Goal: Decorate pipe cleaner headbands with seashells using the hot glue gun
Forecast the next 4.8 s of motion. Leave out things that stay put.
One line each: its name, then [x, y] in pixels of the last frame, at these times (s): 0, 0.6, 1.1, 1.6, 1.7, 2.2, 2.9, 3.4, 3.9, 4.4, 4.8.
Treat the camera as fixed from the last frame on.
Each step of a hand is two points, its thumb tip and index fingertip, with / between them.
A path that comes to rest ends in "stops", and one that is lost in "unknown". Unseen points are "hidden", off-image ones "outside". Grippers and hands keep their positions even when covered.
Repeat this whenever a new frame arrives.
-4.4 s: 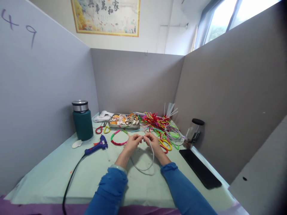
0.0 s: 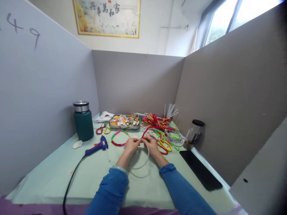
white plastic headband: [148, 159] [149, 161] [149, 161] [150, 161] [150, 162] [149, 162] [149, 162] [149, 160] [150, 160] [149, 158] [143, 153]
red pipe cleaner: [148, 128] [152, 130] [155, 135] [137, 119] [137, 120] [127, 122] [128, 127] [132, 127] [136, 127] [137, 128] [146, 131]
left hand: [140, 140]/[141, 144] [141, 140]/[141, 143] [142, 141]/[142, 144] [143, 139]/[141, 144] [143, 139]/[142, 144] [142, 137]/[141, 144] [141, 138]/[140, 138] [142, 140]/[144, 139] [142, 139]/[144, 139] [139, 137]/[141, 137] [139, 136]/[139, 135]

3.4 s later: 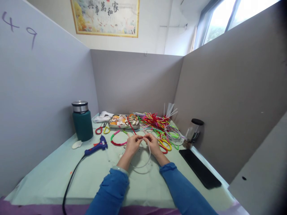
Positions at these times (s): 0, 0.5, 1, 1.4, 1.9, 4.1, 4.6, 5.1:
white plastic headband: [149, 159] [149, 159] [149, 157] [143, 153] [148, 156] [152, 160] [152, 159] [147, 156]
red pipe cleaner: [132, 127] [135, 126] [136, 127] [146, 130] [155, 133] [156, 134] [156, 134] [153, 132]
left hand: [141, 139]/[143, 138] [142, 138]/[143, 139] [139, 137]/[141, 137] [139, 135]/[139, 135] [143, 138]/[142, 138] [141, 137]/[141, 138] [141, 137]/[141, 139] [142, 138]/[140, 141]

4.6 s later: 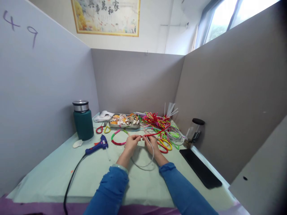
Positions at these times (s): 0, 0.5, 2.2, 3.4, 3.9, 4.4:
white plastic headband: [152, 159] [148, 156] [153, 160] [148, 158] [150, 164] [154, 165]
red pipe cleaner: [157, 133] [154, 132] [129, 138] [123, 129] [136, 122] [143, 120]

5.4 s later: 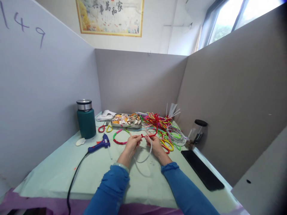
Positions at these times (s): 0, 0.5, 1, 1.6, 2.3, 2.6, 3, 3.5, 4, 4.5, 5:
white plastic headband: [149, 155] [140, 150] [144, 150] [155, 156] [151, 155] [154, 157] [154, 158] [154, 159] [153, 159] [153, 163] [159, 162]
red pipe cleaner: [156, 131] [157, 132] [154, 130] [153, 128] [157, 135] [154, 140] [130, 124] [130, 123] [139, 121] [150, 124] [153, 124]
left hand: [144, 136]/[141, 138] [144, 136]/[141, 139] [145, 137]/[142, 141] [144, 138]/[142, 141] [144, 141]/[143, 142] [145, 140]/[144, 142] [144, 138]/[142, 142] [145, 137]/[142, 140] [146, 136]/[142, 141] [149, 139]/[146, 145] [147, 138]/[146, 139]

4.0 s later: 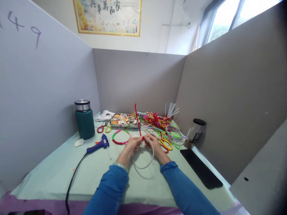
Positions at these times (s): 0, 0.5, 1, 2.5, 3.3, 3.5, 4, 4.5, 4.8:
white plastic headband: [152, 159] [152, 163] [158, 161] [152, 154] [151, 154] [147, 153] [154, 156] [156, 159] [156, 160]
red pipe cleaner: [138, 121] [149, 123] [152, 124] [148, 128] [152, 127] [152, 127] [143, 126] [149, 127] [149, 126]

